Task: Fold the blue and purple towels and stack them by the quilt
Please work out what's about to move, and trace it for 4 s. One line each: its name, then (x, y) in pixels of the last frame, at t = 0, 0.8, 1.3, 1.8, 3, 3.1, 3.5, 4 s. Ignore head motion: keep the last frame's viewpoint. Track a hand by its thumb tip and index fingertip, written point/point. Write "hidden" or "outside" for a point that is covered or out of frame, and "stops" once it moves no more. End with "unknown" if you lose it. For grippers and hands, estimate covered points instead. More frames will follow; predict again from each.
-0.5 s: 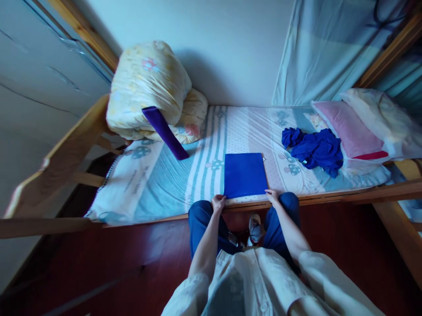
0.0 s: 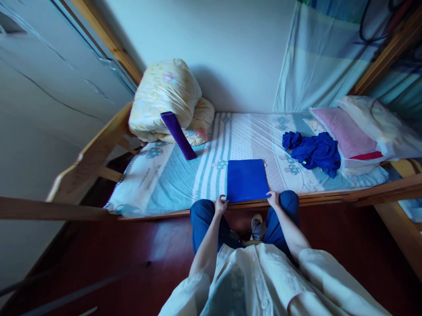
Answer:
left hand: (227, 200)/(226, 197) (227, 189)/(227, 189) (225, 193)/(225, 193) (225, 194)/(226, 194) (232, 200)/(231, 191) (231, 200)/(231, 191) (229, 197)/(232, 190) (228, 202)/(231, 197)
right hand: (268, 198)/(265, 196) (266, 185)/(265, 185) (264, 185)/(264, 187) (263, 186)/(264, 188) (261, 195)/(260, 188) (262, 196)/(260, 188) (265, 190)/(261, 188) (266, 194)/(263, 194)

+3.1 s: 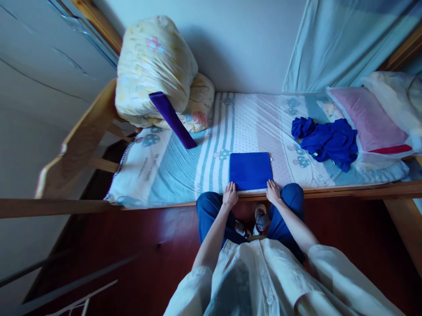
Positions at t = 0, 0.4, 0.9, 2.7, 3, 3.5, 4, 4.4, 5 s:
left hand: (235, 193)/(234, 182) (233, 189)/(236, 182) (232, 194)/(235, 190) (229, 185)/(227, 184) (229, 185)/(227, 184) (229, 185)/(227, 183) (237, 189)/(235, 179) (232, 186)/(234, 178) (232, 192)/(235, 185)
right hand: (267, 189)/(266, 181) (271, 183)/(267, 180) (272, 188)/(268, 188) (268, 178)/(269, 181) (268, 178)/(269, 180) (267, 177)/(270, 179) (265, 181)/(263, 175) (266, 184)/(263, 176) (269, 186)/(266, 184)

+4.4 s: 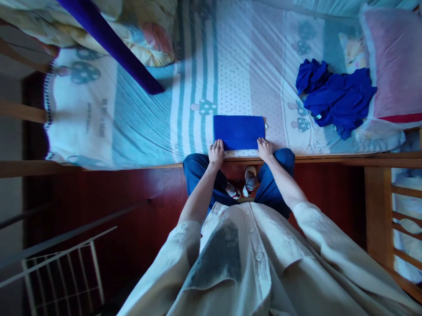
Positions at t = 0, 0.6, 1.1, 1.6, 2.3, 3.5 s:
left hand: (220, 149)/(222, 139) (220, 155)/(224, 148) (217, 150)/(220, 142) (215, 142)/(214, 141) (215, 143)/(214, 141) (220, 146)/(222, 136)
right hand: (259, 149)/(257, 139) (262, 151)/(258, 148) (263, 146)/(262, 141) (262, 141)/(263, 143) (261, 140)/(263, 143) (261, 143)/(258, 135)

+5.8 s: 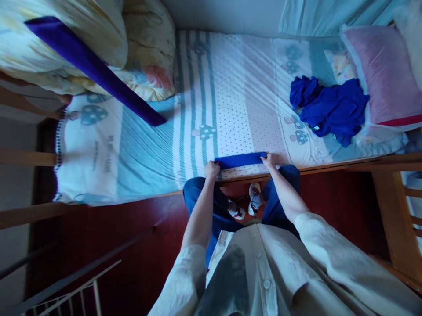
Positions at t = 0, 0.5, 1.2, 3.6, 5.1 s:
blue towel: (241, 160) (241, 160) (241, 161) (132, 116) (132, 116)
right hand: (261, 156)/(263, 156) (262, 156)/(266, 156) (249, 168)/(251, 149) (86, 148)/(93, 130) unknown

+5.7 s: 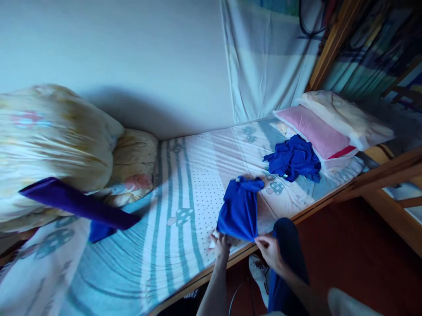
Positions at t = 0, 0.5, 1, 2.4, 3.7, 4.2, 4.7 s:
blue towel: (240, 209) (266, 250) outside (282, 314) outside outside (190, 215)
right hand: (256, 239)/(253, 241) (296, 271)/(288, 264) outside outside (376, 238)/(362, 220) (328, 204)/(325, 204) (295, 168)/(290, 166)

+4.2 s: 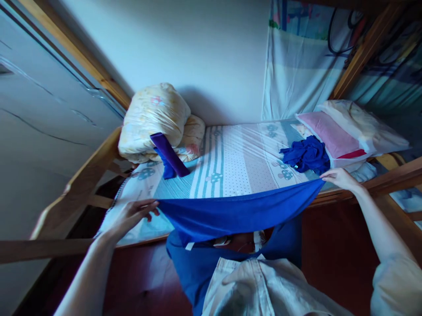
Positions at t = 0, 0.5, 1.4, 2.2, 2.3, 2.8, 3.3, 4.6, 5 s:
blue towel: (237, 216) (229, 160) (236, 181) stops
left hand: (162, 203)/(158, 209) (159, 166)/(159, 164) (195, 209)/(202, 209) (222, 195)/(220, 188) (226, 196)/(223, 189) (225, 199)/(223, 190) (225, 198)/(223, 190) (243, 193)/(243, 185) (202, 202)/(203, 194)
right hand: (320, 178)/(318, 178) (301, 151)/(297, 150) (285, 189)/(281, 190) (247, 188)/(244, 182) (235, 191)/(233, 184) (232, 195)/(232, 187) (273, 184)/(275, 178) (242, 194)/(241, 185) (240, 192)/(241, 184)

